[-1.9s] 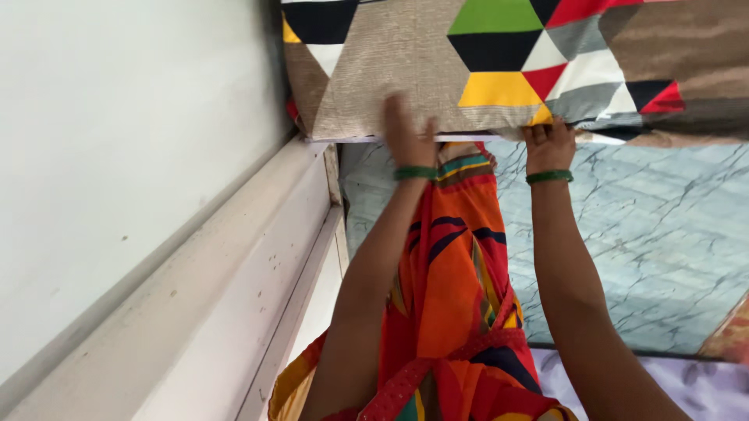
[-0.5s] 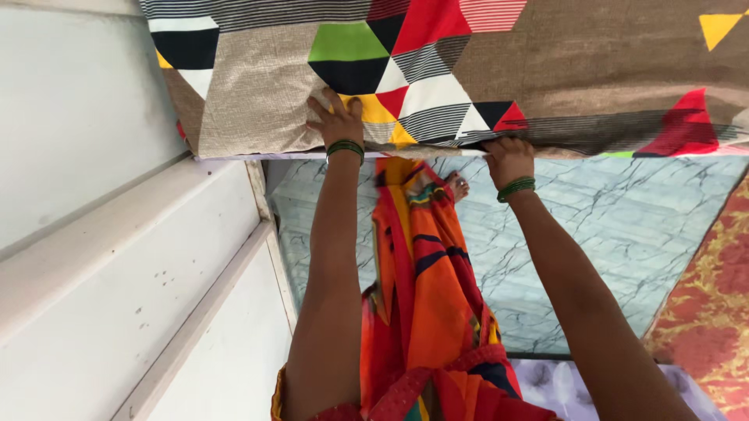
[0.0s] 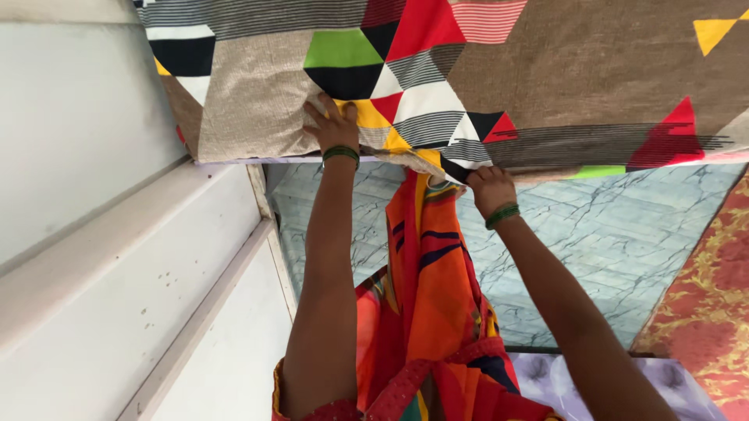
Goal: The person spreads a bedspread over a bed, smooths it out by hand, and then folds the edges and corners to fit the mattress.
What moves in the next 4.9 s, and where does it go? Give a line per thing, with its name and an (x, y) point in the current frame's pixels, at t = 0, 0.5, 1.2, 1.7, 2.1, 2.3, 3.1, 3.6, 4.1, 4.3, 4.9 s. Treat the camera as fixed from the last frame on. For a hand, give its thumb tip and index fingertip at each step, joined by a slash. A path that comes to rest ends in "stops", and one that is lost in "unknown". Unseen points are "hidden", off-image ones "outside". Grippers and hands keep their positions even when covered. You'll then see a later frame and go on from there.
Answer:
brown bedspread with colorful geometric pattern: (456, 82) (455, 82) (465, 90) (466, 90) (457, 92) (460, 93) (493, 99) (487, 96) (501, 78) (488, 78) (533, 67)
left hand: (347, 120)/(345, 104) (343, 140)/(337, 113) (404, 114)/(400, 127) (364, 129)/(394, 127) (346, 147)/(370, 120) (370, 142)/(384, 131) (557, 174)/(553, 155) (532, 119)/(520, 130) (533, 108)/(548, 113) (534, 130)/(551, 136) (631, 102)/(570, 42)
right hand: (475, 183)/(470, 180) (480, 184)/(476, 182) (467, 158)/(463, 145) (475, 163)/(473, 150) (500, 145)/(507, 142) (521, 162)/(536, 156) (572, 190)/(567, 185) (596, 159)/(594, 150) (619, 139)/(632, 138) (620, 134)/(634, 121) (620, 138)/(635, 123)

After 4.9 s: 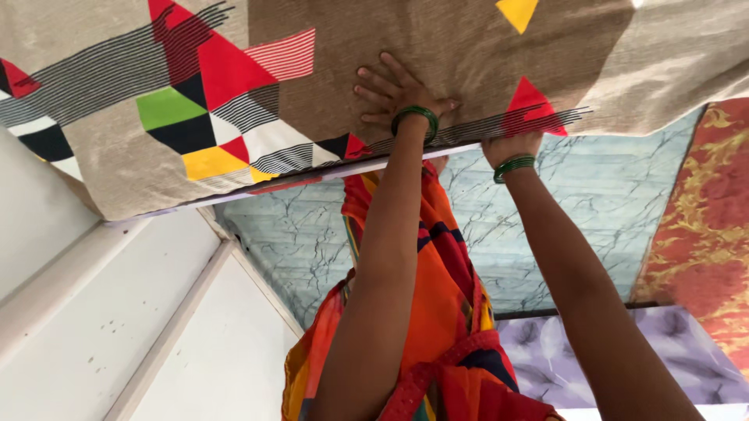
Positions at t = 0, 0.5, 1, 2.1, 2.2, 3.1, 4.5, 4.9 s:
brown bedspread with colorful geometric pattern: (363, 80) (380, 37) (376, 12) (486, 56) (486, 57) (582, 72) (610, 61) (616, 56)
left hand: (459, 101)/(377, 53) (460, 101)/(377, 54) (458, 104)/(375, 59) (453, 106)/(372, 64) (452, 105)/(372, 61) (488, 136)/(459, 137) (626, 61)/(576, 91) (588, 74)/(589, 75)
right hand: (486, 127)/(502, 106) (554, 54)/(600, 14) (602, 21)/outside (592, 30)/(657, 1) (594, 30)/(659, 2) (620, 76)/(648, 39) (739, 61)/(703, 70) (741, 62)/(706, 71)

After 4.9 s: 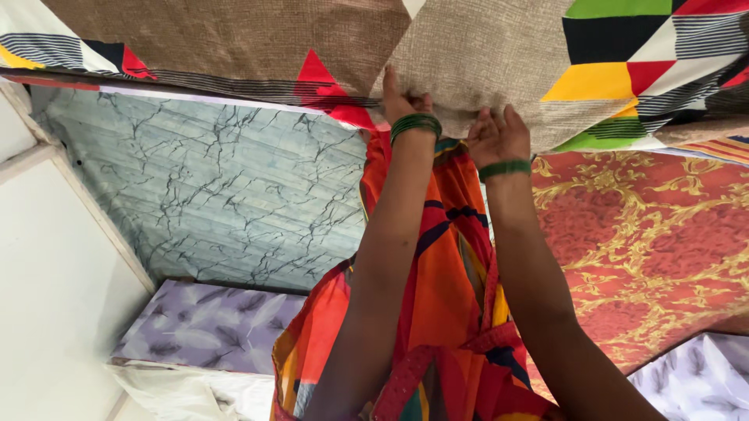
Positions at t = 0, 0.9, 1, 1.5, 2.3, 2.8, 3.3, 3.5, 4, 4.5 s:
brown bedspread with colorful geometric pattern: (421, 61) (421, 60) (425, 58) (442, 41) outside outside (560, 10) (578, 39) (566, 66) (558, 66)
left hand: (389, 68)/(402, 73) (477, 147)/(448, 109) (486, 151)/(452, 113) (486, 160)/(454, 110) (476, 160)/(448, 107) (482, 161)/(447, 114) (600, 155)/(549, 121) (584, 151)/(534, 121) (580, 152)/(527, 125) (578, 146)/(523, 118)
right hand: (508, 103)/(491, 104) (533, 150)/(544, 135) (552, 146)/(560, 137) (621, 94)/(609, 75) (718, 71)/outside (717, 72)/outside (704, 62)/outside (688, 76)/(745, 99) (738, 115)/outside outside

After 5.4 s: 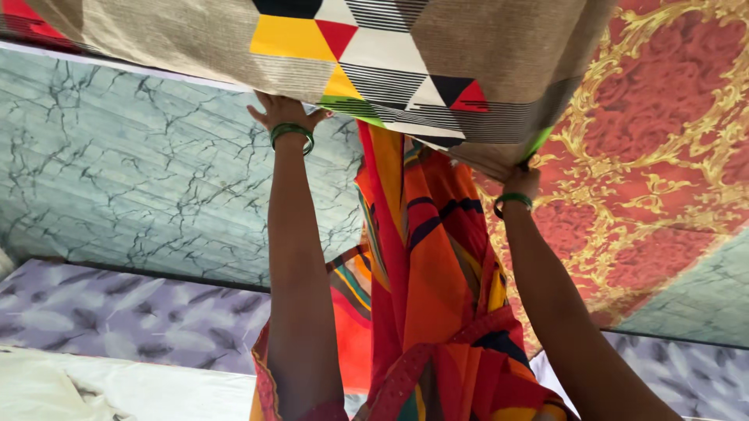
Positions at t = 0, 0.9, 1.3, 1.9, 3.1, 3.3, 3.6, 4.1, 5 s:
brown bedspread with colorful geometric pattern: (374, 58) (369, 65) (367, 66) (368, 70) (375, 69) (372, 71) (369, 72) (388, 63) (386, 49)
left hand: (333, 117)/(284, 84) (422, 150)/(420, 138) (426, 134)/(418, 118) (425, 107)/(394, 113) (391, 109)/(411, 100) (420, 117)/(440, 113) (396, 139)/(376, 123) (341, 122)/(334, 89) (360, 122)/(341, 92)
right hand: (517, 162)/(528, 168) (491, 143)/(495, 141) (500, 113)/(511, 98) (483, 90)/(506, 82) (518, 106)/(529, 94) (439, 116)/(433, 108) (395, 129)/(388, 108) (388, 132)/(378, 107) (400, 137)/(386, 115)

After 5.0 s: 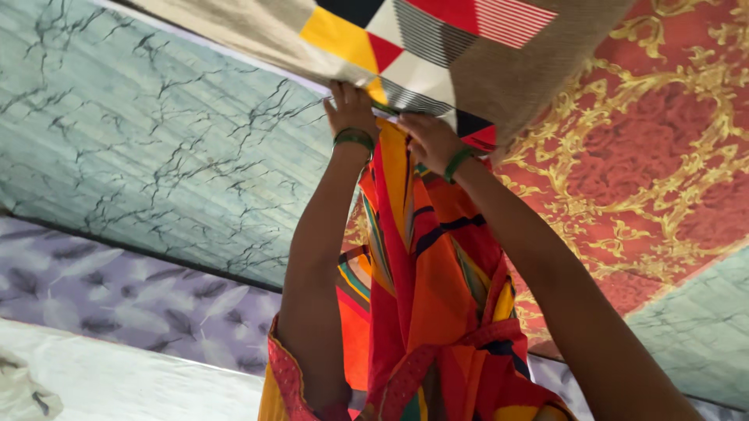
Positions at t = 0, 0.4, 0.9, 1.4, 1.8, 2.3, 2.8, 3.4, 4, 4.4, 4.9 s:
brown bedspread with colorful geometric pattern: (415, 56) (400, 54) (386, 40) (403, 32) (412, 30) outside outside outside outside outside outside
left hand: (374, 122)/(362, 89) (500, 162)/(500, 136) (503, 123)/(483, 107) (501, 125)/(477, 104) (497, 119)/(481, 108) (506, 124)/(488, 107) (574, 59)/(534, 17) (562, 51)/(533, 12) (570, 54)/(534, 12) (567, 50)/(531, 14) (542, 48)/(525, 17)
right hand: (414, 143)/(405, 119) (543, 125)/(532, 111) (517, 104)/(509, 94) (595, 44)/(574, 27) (576, 22)/(557, 15) (568, 24)/(555, 22) (573, 16)/(559, 13) outside outside outside outside

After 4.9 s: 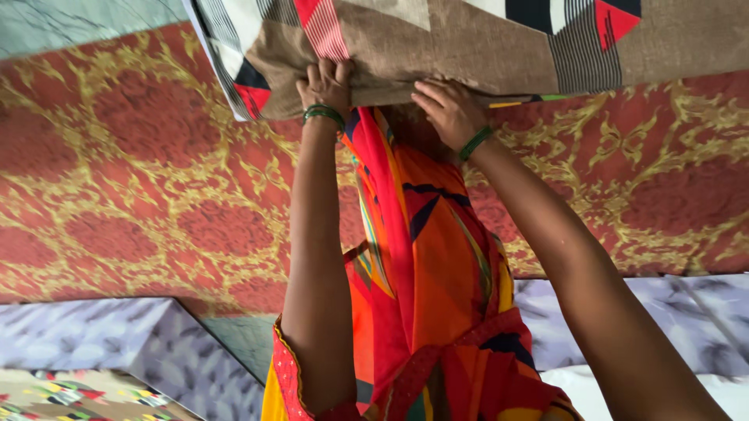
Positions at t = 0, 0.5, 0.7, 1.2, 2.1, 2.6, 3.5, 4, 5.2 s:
brown bedspread with colorful geometric pattern: (451, 49) (451, 65) (454, 63) (444, 63) (431, 58) (438, 63) (480, 22) (501, 15) outside
left hand: (340, 97)/(349, 66) (339, 95)/(345, 78) (334, 111)/(340, 98) (440, 117)/(439, 81) (437, 76)/(441, 63) (421, 105)/(435, 85) (452, 78)/(449, 59) (559, 71)/(588, 16) (550, 88)/(593, 32)
right hand: (430, 112)/(420, 94) (482, 99)/(480, 101) (481, 131)/(484, 130) (518, 84)/(514, 63) unknown

